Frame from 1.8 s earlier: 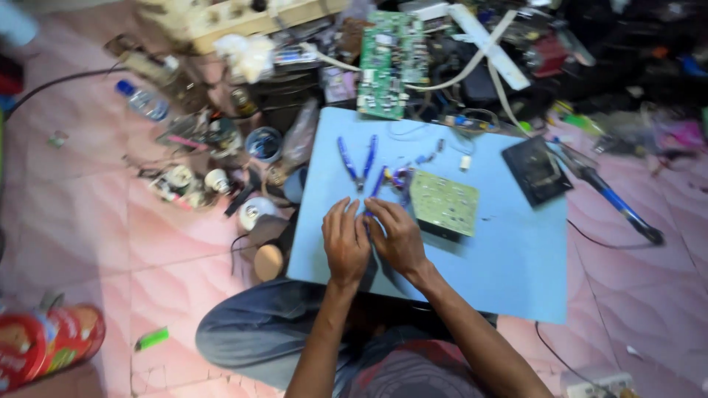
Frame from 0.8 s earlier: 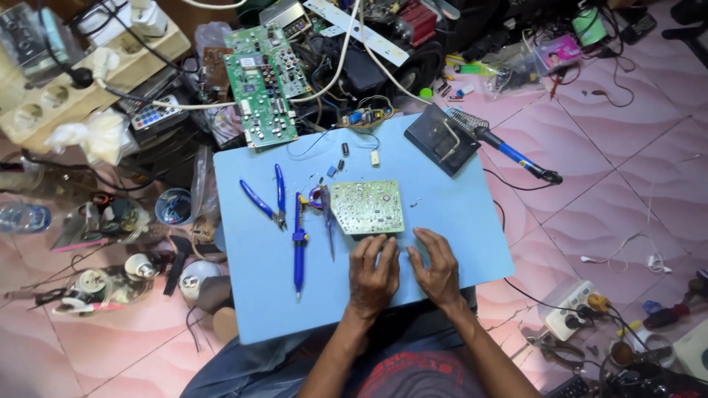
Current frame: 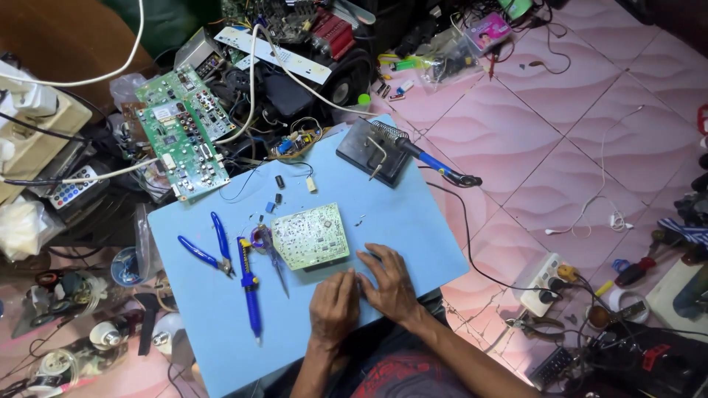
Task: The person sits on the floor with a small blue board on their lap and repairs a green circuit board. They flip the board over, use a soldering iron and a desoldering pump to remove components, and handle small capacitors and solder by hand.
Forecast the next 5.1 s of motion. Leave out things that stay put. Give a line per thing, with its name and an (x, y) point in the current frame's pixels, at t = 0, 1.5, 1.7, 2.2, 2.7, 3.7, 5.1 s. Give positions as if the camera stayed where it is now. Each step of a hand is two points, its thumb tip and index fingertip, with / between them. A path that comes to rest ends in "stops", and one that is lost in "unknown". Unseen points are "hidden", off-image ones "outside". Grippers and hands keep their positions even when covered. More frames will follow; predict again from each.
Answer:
left hand: (353, 281)/(350, 267) (306, 277)/(283, 265) (304, 274)/(282, 263) (300, 276)/(278, 264) (297, 278)/(277, 267) (301, 275)/(282, 264) (302, 274)/(283, 263)
right hand: (360, 275)/(359, 252) (350, 249)/(342, 231) (343, 252)/(338, 231) (345, 257)/(338, 236) (347, 257)/(339, 237) (350, 253)/(341, 232) (347, 254)/(341, 230)

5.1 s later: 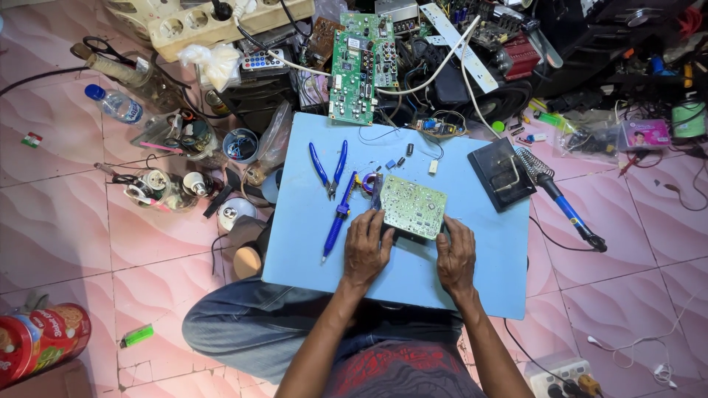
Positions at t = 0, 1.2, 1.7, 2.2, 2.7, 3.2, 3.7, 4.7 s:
green and brown circuit board: (413, 207) (413, 207) (414, 208) (416, 208) (435, 203) (436, 201) (454, 201) (447, 211)
clear blue tester screwdriver: (375, 198) (375, 198) (375, 199) (368, 199) (389, 208) (384, 200) stops
left hand: (393, 228)/(384, 210) (393, 228)/(384, 210) (380, 222)/(382, 207) (371, 218)/(376, 205) (384, 219)/(383, 210) (391, 220)/(387, 210) (388, 219)/(389, 210) (404, 220)/(407, 210)
right hand: (440, 234)/(442, 214) (426, 239)/(444, 215) (408, 239)/(440, 197) (408, 243)/(428, 186) (448, 231)/(433, 196) (452, 220)/(433, 196) (497, 209)/(459, 185) (499, 213)/(447, 197)

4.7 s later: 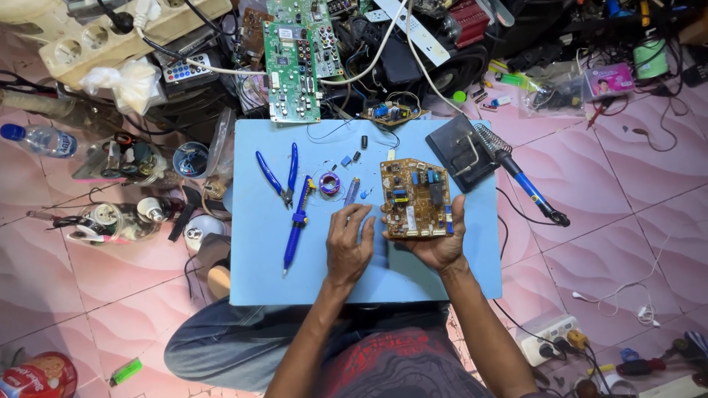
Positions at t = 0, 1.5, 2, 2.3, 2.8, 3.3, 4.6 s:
green and brown circuit board: (416, 199) (422, 209) (420, 209) (419, 208) (418, 196) (401, 197) (406, 202)
left hand: (371, 217)/(372, 206) (351, 210)/(354, 198) (351, 210)/(355, 198) (350, 210)/(354, 198) (347, 210)/(350, 200) (376, 198)/(363, 176) (389, 213)/(393, 192)
right hand: (468, 195)/(413, 185) (470, 198)/(415, 194) (470, 198)/(414, 195) (468, 197)/(414, 193) (438, 201)/(413, 188) (388, 233)/(412, 181) (431, 208)/(406, 188)

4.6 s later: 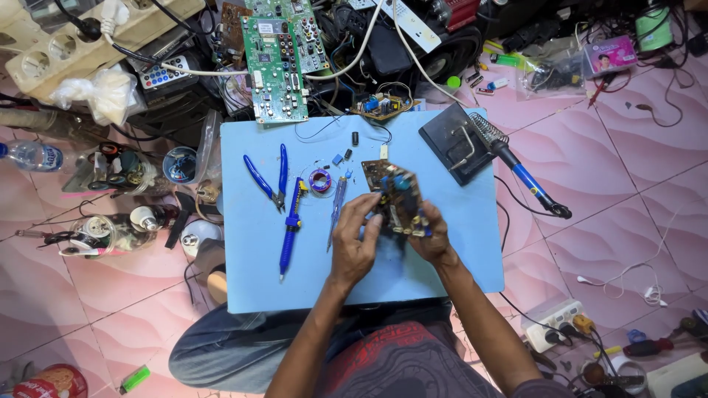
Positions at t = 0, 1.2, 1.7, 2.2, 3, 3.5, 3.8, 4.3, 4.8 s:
green and brown circuit board: (398, 199) (397, 201) (396, 202) (397, 204) (397, 209) (397, 214) (398, 214) (400, 218) (400, 227)
left hand: (377, 214)/(381, 192) (369, 222)/(378, 210) (365, 225)/(372, 217) (363, 222)/(367, 214) (369, 219)/(371, 213) (369, 222)/(371, 215) (369, 223)/(371, 215) (370, 227)/(373, 220) (372, 215)/(374, 209)
right hand: (424, 204)/(397, 185) (447, 177)/(390, 183) (446, 182)/(392, 185) (449, 183)/(393, 185) (441, 201)/(397, 195) (437, 211)/(395, 197) (440, 213)/(398, 196) (445, 219)/(399, 197) (444, 234)/(399, 203)

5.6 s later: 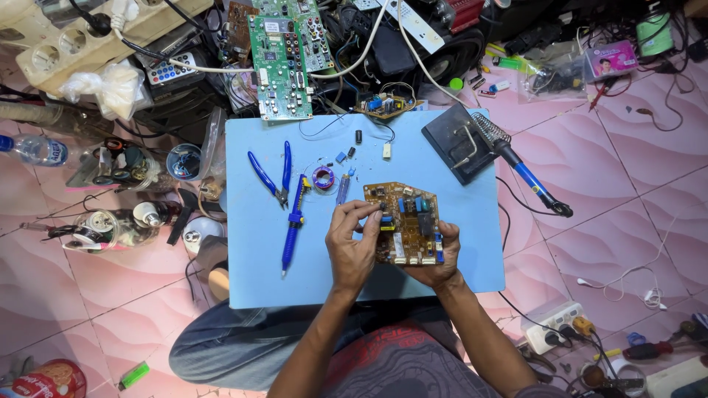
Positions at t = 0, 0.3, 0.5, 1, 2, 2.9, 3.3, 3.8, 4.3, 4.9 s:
green and brown circuit board: (404, 224) (403, 226) (408, 228) (412, 232) (412, 230) (395, 242) (391, 241) (382, 228) (375, 213) (378, 216)
left hand: (380, 212)/(381, 205) (379, 213)/(381, 206) (383, 218)/(386, 209) (391, 225)/(395, 212) (387, 218)/(390, 209) (377, 227)/(382, 226) (372, 226)/(377, 226) (370, 211)/(373, 209) (339, 182)/(362, 177) (329, 193)/(363, 187)
right hand: (445, 220)/(404, 201) (444, 227)/(405, 205) (452, 222)/(405, 205) (457, 219)/(409, 210) (453, 242)/(412, 207) (392, 298)/(392, 214) (383, 292)/(388, 216) (374, 272)/(381, 208) (371, 234)/(384, 195) (380, 232)/(387, 197)

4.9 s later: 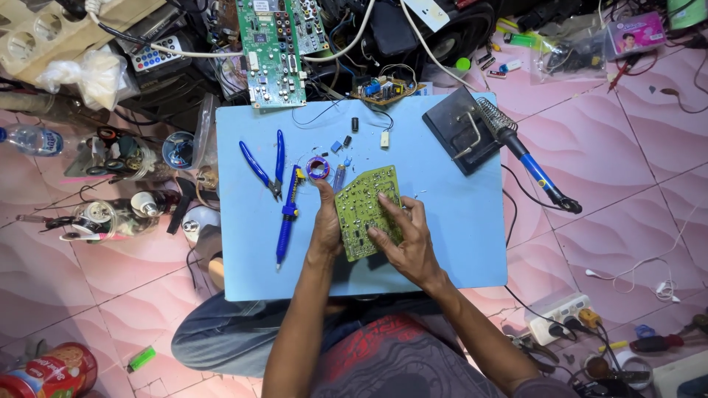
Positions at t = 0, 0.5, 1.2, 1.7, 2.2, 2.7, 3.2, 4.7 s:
blue desoldering pump: (289, 214) (289, 214) (289, 202) (286, 213) (290, 210) (289, 214) (284, 205) (311, 194)
clear blue tester screwdriver: (338, 181) (334, 175) (318, 203) (318, 203) (318, 203) (318, 203) (318, 203) hidden
left hand: (319, 188)/(356, 181) (347, 173)/(355, 173) (302, 190)/(300, 187) (284, 196)/(283, 197) (316, 209)/(304, 205) (319, 208)/(307, 209) (288, 203)/(289, 198) (335, 188)/(321, 181)
right hand: (370, 230)/(378, 193) (368, 217)/(376, 185) stops

